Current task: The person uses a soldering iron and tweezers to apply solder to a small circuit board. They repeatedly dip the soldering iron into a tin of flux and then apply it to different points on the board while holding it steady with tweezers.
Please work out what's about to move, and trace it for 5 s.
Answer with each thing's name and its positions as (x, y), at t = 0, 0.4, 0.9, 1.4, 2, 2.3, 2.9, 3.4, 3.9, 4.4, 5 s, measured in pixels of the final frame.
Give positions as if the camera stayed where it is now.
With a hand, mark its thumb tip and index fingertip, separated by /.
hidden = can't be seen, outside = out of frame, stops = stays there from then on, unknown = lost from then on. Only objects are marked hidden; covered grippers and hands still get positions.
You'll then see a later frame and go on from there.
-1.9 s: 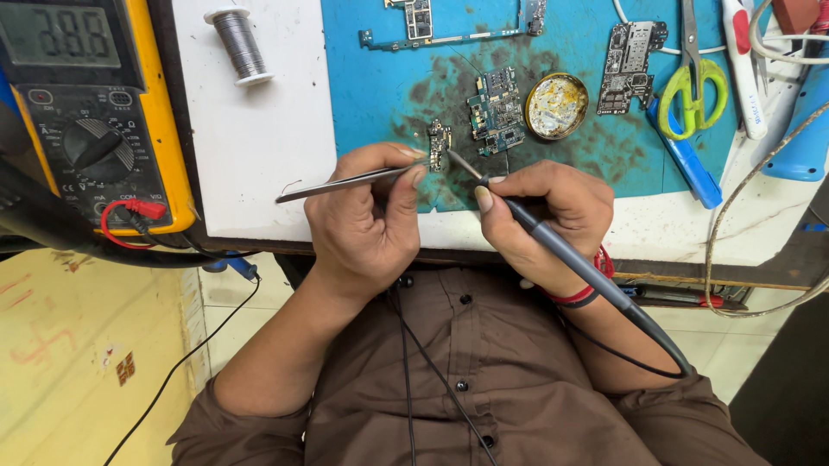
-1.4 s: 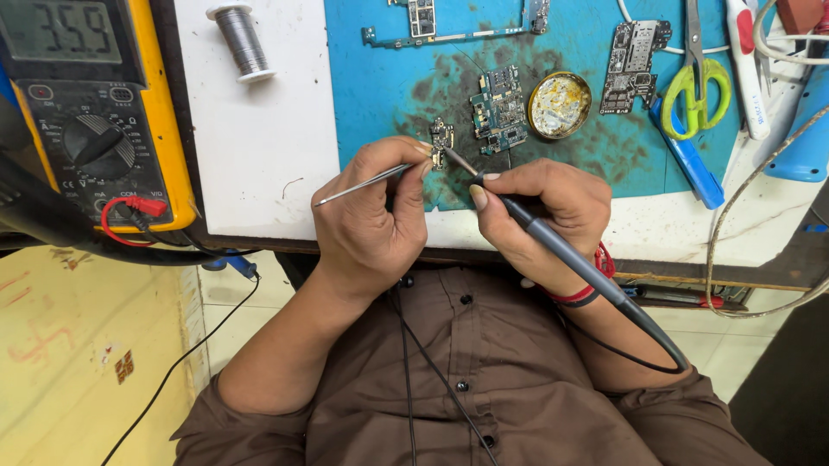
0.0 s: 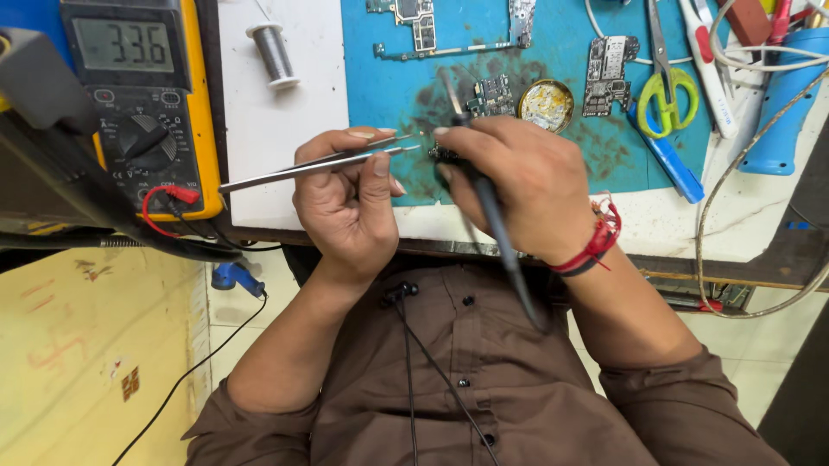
grey soldering iron: (490, 205) (772, 185) (538, 234) (565, 244) (557, 245) (556, 245) (551, 227) (554, 249) stops
metal tweezers: (324, 163) (336, 173) (345, 174) (378, 178) (392, 184) stops
left hand: (384, 157)/(362, 143) (403, 168)/(382, 147) (410, 164)/(396, 149) (429, 165)/(420, 153) (439, 168)/(427, 160) stops
right hand: (453, 176)/(454, 132) (731, 140)/(737, 118) (489, 195)/(512, 171) (500, 197)/(507, 192) (495, 195)/(502, 190) (495, 196)/(503, 190) (495, 182)/(515, 166) (490, 198)/(501, 193) stops

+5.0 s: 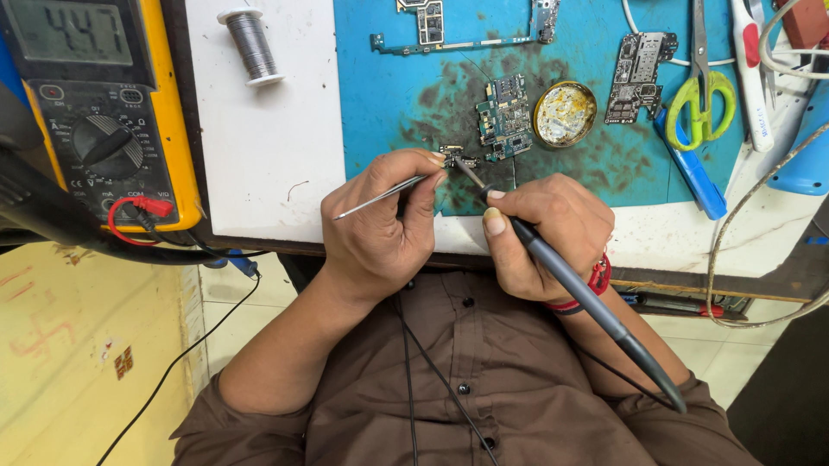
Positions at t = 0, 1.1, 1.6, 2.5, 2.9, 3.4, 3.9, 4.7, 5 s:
grey soldering iron: (556, 264) (563, 263) (519, 257) (574, 252) (588, 166) (557, 210) (551, 212) (590, 211) (574, 236)
metal tweezers: (389, 192) (389, 192) (385, 188) (373, 176) (366, 187) (428, 221) (432, 215) (360, 185) (375, 192)
round flux tin: (563, 114) (563, 114) (563, 114) (563, 114) (566, 110) (498, 178) (493, 177) (576, 108) (576, 108)
left hand: (439, 171)/(430, 165) (439, 171)/(429, 162) (437, 170)/(427, 161) (431, 164)/(418, 150) (434, 175)/(414, 157) (483, 197)/(480, 180) (485, 188)/(482, 174) (416, 166)/(405, 158) (427, 170)/(418, 164)
right hand: (494, 204)/(504, 200) (499, 198)/(506, 187) (472, 189)/(479, 165) (524, 174)/(532, 143) (540, 129)/(623, 88) (482, 204)/(549, 143) (479, 201)/(538, 142) (554, 183)/(611, 119) (526, 188)/(537, 179)

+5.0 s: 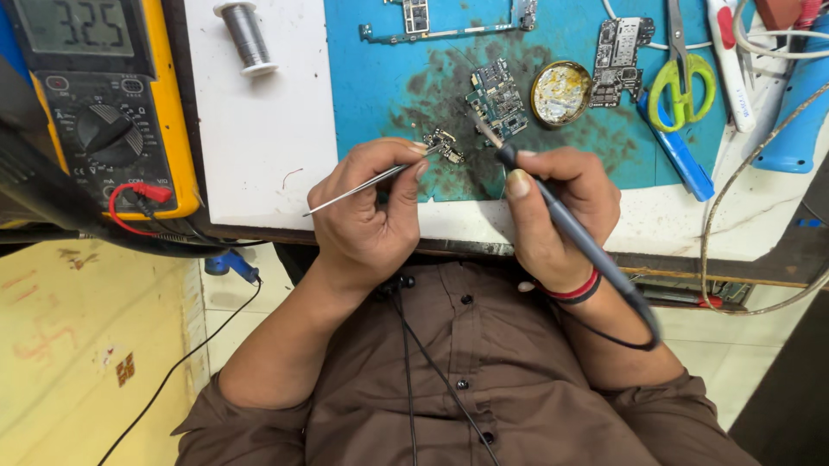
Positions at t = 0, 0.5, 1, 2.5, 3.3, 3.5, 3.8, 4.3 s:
grey soldering iron: (566, 223) (565, 233) (559, 220) (563, 246) stops
right hand: (517, 176)/(528, 168) (503, 183)/(510, 183) (506, 177)/(525, 161) (489, 190)/(502, 184) stops

